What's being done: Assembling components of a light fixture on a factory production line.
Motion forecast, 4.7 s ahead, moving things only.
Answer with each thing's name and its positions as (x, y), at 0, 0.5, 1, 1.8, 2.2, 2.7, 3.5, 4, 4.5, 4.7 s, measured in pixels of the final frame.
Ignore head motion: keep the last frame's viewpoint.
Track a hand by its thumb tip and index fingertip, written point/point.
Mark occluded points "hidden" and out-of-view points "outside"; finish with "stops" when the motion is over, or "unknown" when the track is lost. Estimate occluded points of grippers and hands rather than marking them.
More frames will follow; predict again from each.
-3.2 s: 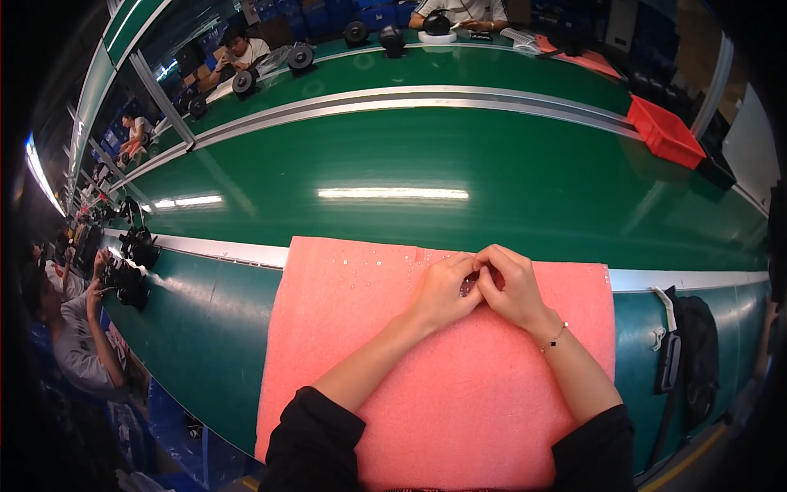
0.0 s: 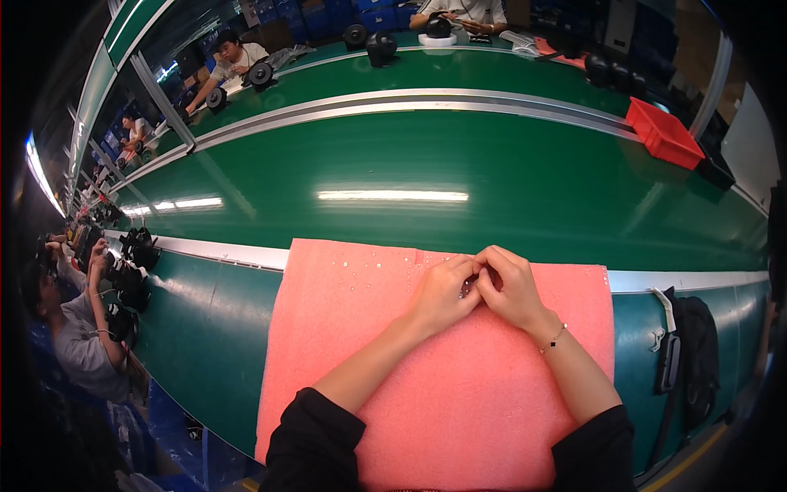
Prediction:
tiny metal washer: (477, 273) (477, 274) (477, 274) (477, 274) (474, 225) (469, 173) hidden hidden hidden hidden

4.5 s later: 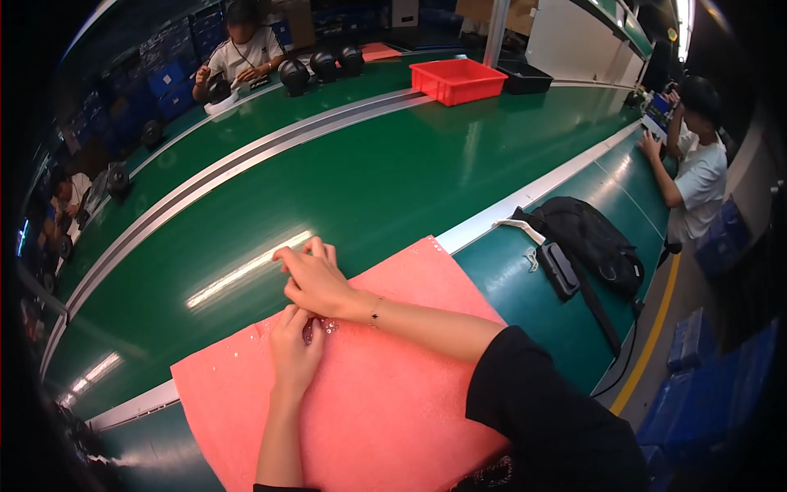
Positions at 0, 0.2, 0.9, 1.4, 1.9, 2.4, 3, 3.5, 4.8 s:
right hand: (293, 281)/(277, 257) (305, 293)/(292, 284) (308, 294)/(306, 299) stops

